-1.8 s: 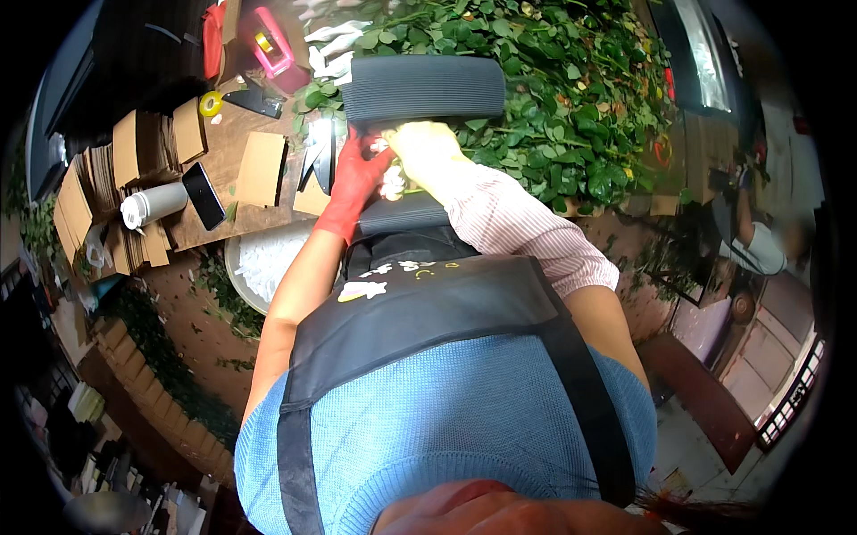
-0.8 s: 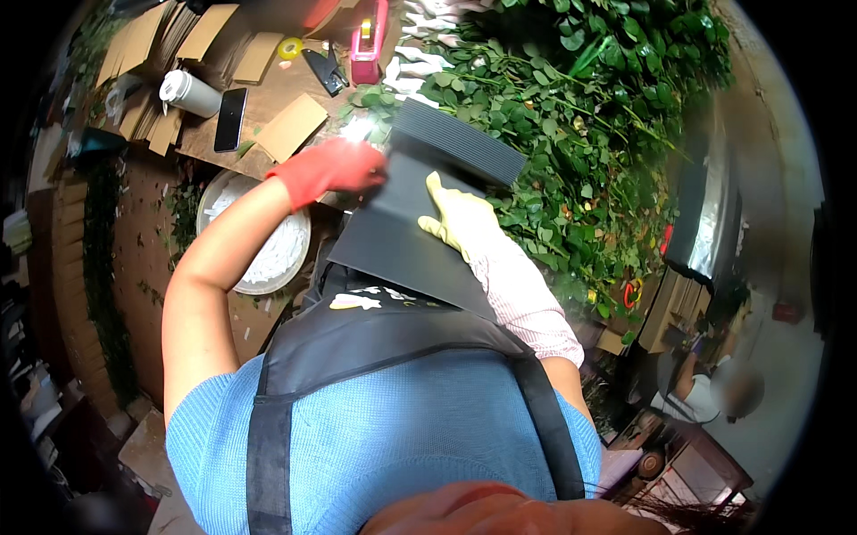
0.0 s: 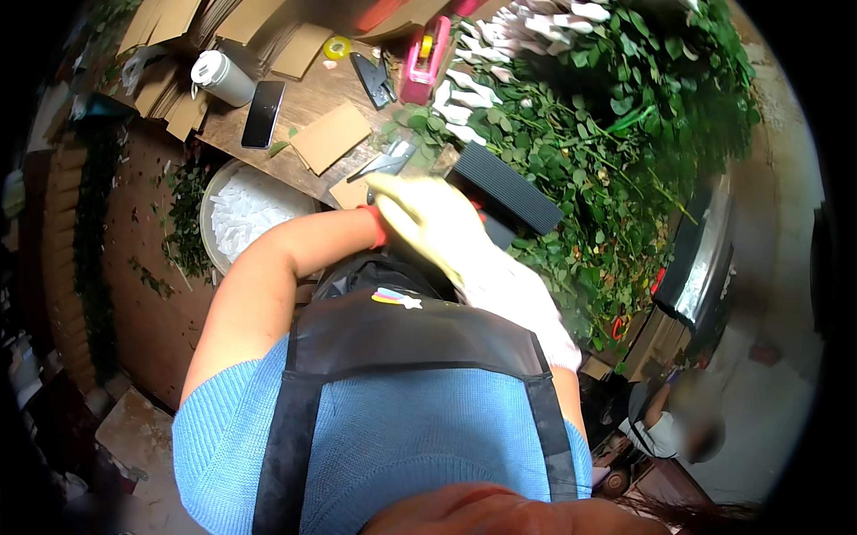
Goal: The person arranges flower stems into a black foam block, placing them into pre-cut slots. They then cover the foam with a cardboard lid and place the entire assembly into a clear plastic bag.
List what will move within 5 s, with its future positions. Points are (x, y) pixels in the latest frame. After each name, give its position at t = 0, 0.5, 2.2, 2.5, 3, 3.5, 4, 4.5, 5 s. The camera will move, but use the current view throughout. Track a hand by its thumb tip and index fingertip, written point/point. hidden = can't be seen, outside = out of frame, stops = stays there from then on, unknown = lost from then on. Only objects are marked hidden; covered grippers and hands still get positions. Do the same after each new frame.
black corrugated wrapping sheet: (485, 207) (506, 201) (452, 216) (450, 218) (449, 215) (460, 221) (449, 215) (455, 222) (456, 214)
brown cardboard piece: (331, 136) (332, 139) (438, 221) (440, 223) (442, 221) (455, 217) (449, 210) (456, 215) (459, 207)
leafy rose stem: hidden hidden hidden hidden (592, 189) (505, 289) (503, 293) (503, 293) hidden
leafy rose stem: hidden hidden hidden hidden hidden hidden hidden (596, 204) (502, 278)
left hand: (447, 249)/(479, 215) (449, 253)/(473, 225) (417, 223)/(432, 215) (416, 222)/(431, 215) (416, 220)/(434, 214) (417, 248)/(448, 193) (401, 249)/(419, 229) (411, 247)/(428, 235) (405, 248)/(431, 222)
right hand: (385, 214)/(383, 192) (347, 148)/(345, 136) (517, 199)/(516, 207) (600, 152)/(596, 129) (579, 184)/(584, 158) (507, 279)/(509, 297) (590, 132)/(591, 112) (619, 226)/(622, 201) (557, 248)/(552, 234)

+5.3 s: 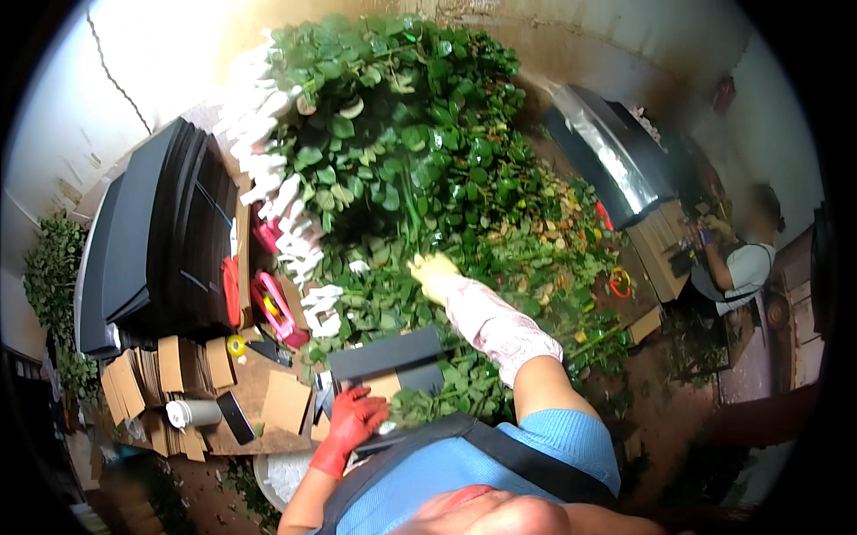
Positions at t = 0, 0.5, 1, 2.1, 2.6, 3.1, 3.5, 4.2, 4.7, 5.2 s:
black corrugated wrapping sheet: (395, 381) (390, 372) (394, 373) (397, 401) (397, 382) (394, 378) (395, 381) stops
bunch of leafy roses: (368, 100) (355, 81) (397, 187) (448, 336) (490, 368) (461, 361) (484, 359) hidden hidden hidden
leafy rose stem: hidden hidden hidden hidden hidden hidden hidden (445, 272) (484, 344) (481, 353)
left hand: (387, 417)/(386, 407) (386, 421)/(389, 411) (386, 417)/(385, 408) (387, 410)/(380, 383) (382, 411)/(381, 388) (365, 402)/(367, 384) (378, 402)/(360, 371) (381, 402)/(374, 376) (392, 395)/(381, 375) (391, 391)/(379, 374)
right hand: (425, 285)/(411, 260) (376, 73)/(368, 51) (390, 194)/(383, 182) (474, 337)/(458, 338) (493, 367)/(478, 362) (451, 372)/(446, 366) (475, 371)/(472, 359) (454, 296)/(443, 289) (511, 348)/(487, 341) (408, 380)/(410, 358)

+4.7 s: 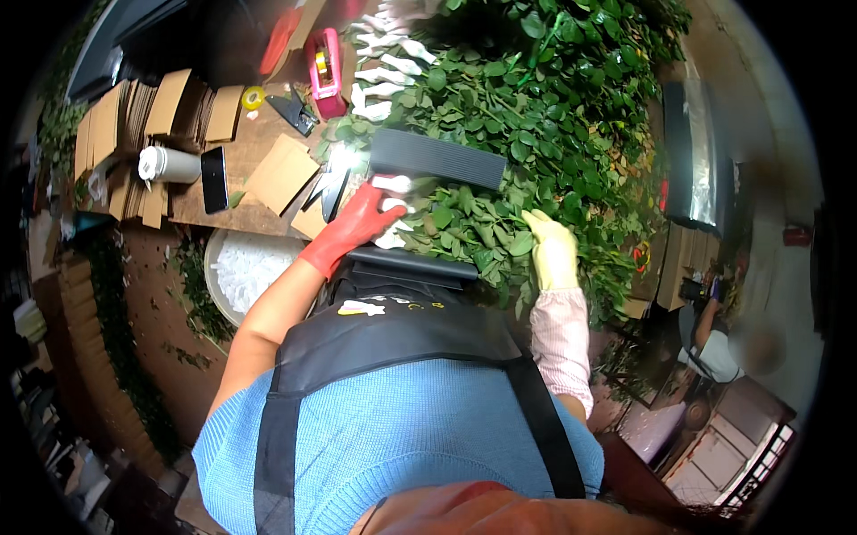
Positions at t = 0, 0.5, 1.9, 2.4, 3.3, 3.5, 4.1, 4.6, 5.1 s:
leafy rose stem: (516, 214) (512, 221) (500, 230) (502, 231) (483, 209) stops
white mesh bud sleeves: (392, 203) (401, 187) (389, 207) (330, 197) (346, 225) (357, 226) (239, 266) hidden hidden
left hand: (405, 212)/(402, 186) (406, 207)/(401, 183) (384, 208)/(370, 202) (332, 179)/(333, 189) (368, 232)/(356, 230) (380, 226)/(369, 235) (341, 239)/(325, 212) (393, 248)/(391, 190) (399, 235)/(394, 193)
right hand: (543, 234)/(526, 213) (430, 205)/(442, 184) (430, 216)/(435, 193) (425, 224)/(436, 187) (418, 250)/(422, 239) (407, 245)/(416, 237) (407, 243)/(416, 235) (400, 226)/(409, 227) (411, 219)/(420, 213)

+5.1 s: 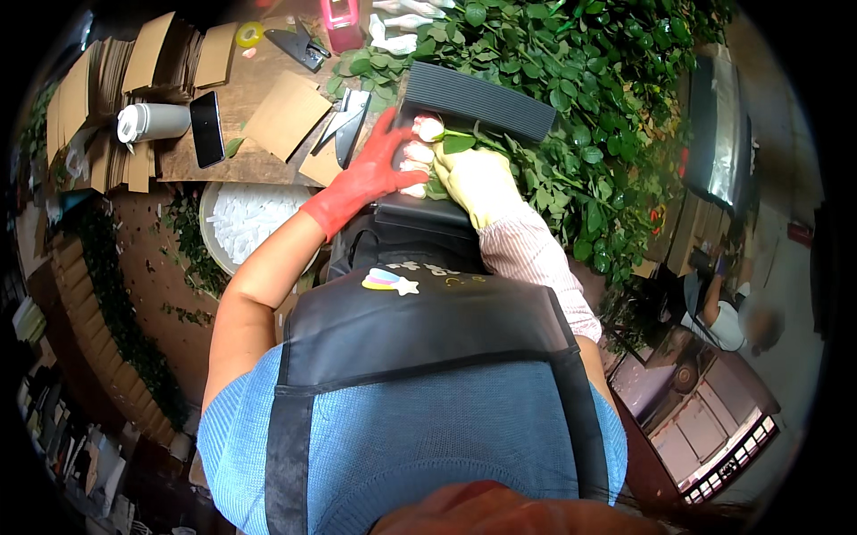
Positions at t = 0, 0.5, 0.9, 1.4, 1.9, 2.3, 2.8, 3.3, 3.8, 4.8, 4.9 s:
black corrugated wrapping sheet: (458, 150) (454, 147) (454, 146) (455, 146) (438, 149) (447, 161) (456, 169) (460, 154) (456, 149) (473, 144) (467, 150)
brown cardboard piece: (287, 115) (287, 115) (287, 115) (287, 115) (287, 115) (287, 115) (287, 115) (287, 115) (287, 115) (418, 159) (443, 160)
left hand: (423, 180)/(416, 133) (427, 163)/(419, 139) (434, 147)/(403, 103) (425, 146)/(408, 131) (408, 142)/(393, 126) (414, 146)/(394, 122) (420, 145)/(400, 115) (383, 125)/(393, 117) (445, 187)/(467, 132) (432, 130)/(471, 129) (416, 119)/(444, 110)
right hand: (437, 163)/(446, 157) (439, 145)/(453, 145) (439, 148)/(446, 145) (444, 151)/(438, 128) (493, 213)/(481, 231) (519, 244)/(505, 245) (488, 247)/(491, 262) (456, 177)/(468, 156) (451, 191)/(466, 180) (431, 160)/(432, 160) (450, 163)/(452, 173)

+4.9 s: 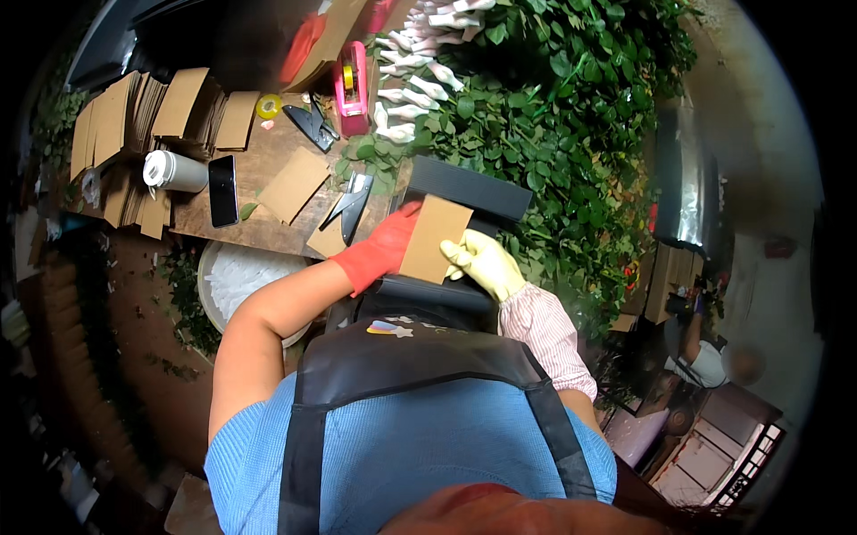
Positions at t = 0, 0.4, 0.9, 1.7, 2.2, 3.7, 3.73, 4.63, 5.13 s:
black corrugated wrapping sheet: (455, 230) (441, 232) (432, 236) (426, 231) (432, 228) (418, 222) (419, 220) (435, 223) (431, 234)
brown cardboard piece: (435, 239) (425, 239) (428, 238) (428, 237) (433, 234) (446, 223) stops
leafy rose stem: hidden hidden (526, 125) (591, 197) (502, 282) (497, 292) stops
leafy rose stem: hidden hidden hidden hidden hidden outside outside (583, 153) (503, 267)
leafy rose stem: hidden hidden hidden hidden hidden hidden hidden (585, 184) (552, 203)
left hand: (410, 202)/(436, 194) (390, 236)/(403, 215) (407, 255)/(417, 243) (401, 262)/(410, 237) (400, 274)/(415, 256) (390, 266)/(403, 252) (389, 264)/(402, 253) (410, 261)/(416, 249) (410, 263)/(413, 198)
right hand: (441, 243)/(443, 251) (432, 239)/(430, 247) (502, 157)/(495, 152) (597, 212)/(594, 184) (519, 300)/(512, 277) outside outside (594, 167)/(584, 130) (514, 273)/(499, 256)

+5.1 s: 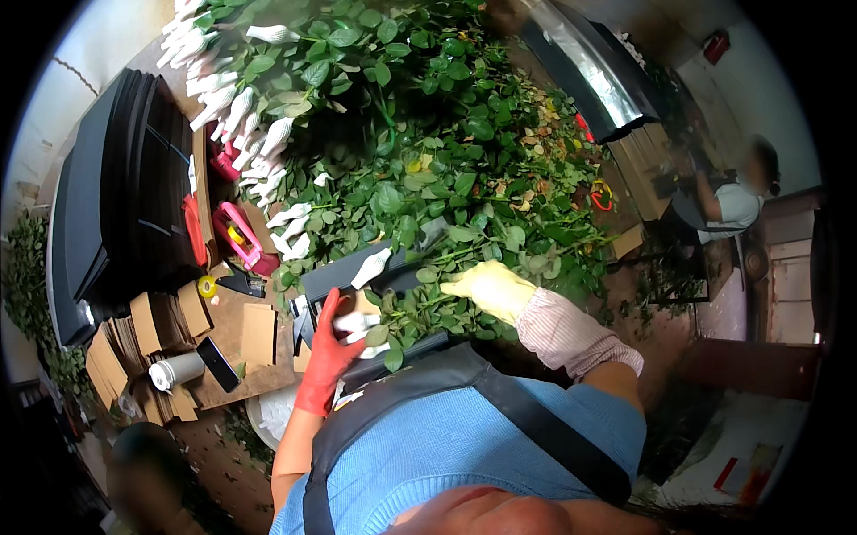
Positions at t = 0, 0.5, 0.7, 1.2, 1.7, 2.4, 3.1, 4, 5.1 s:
leafy rose stem: (375, 51) (375, 51) (366, 60) (457, 258) (451, 279) hidden hidden hidden hidden
leafy rose stem: (455, 214) (455, 214) (455, 214) (455, 214) (455, 214) (442, 265) stops
white mesh bud sleeves: hidden hidden hidden hidden hidden (355, 287) (356, 290) (318, 333) (306, 346)
left hand: (372, 343)/(341, 291) (373, 330)/(370, 307) (369, 326)/(367, 308) (369, 326)/(345, 288) (360, 322)/(346, 291) (370, 314)/(359, 286) (349, 297)/(346, 303) (327, 325)/(321, 328) (299, 340)/(307, 341)
right hand: (467, 292)/(447, 286) (424, 90)/(424, 53) (411, 89)/(391, 69) (501, 262)/(475, 249) (444, 200)/(425, 176) (461, 276)/(442, 246) (391, 286)/(395, 272) (392, 303)/(393, 275) (395, 319)/(386, 271)

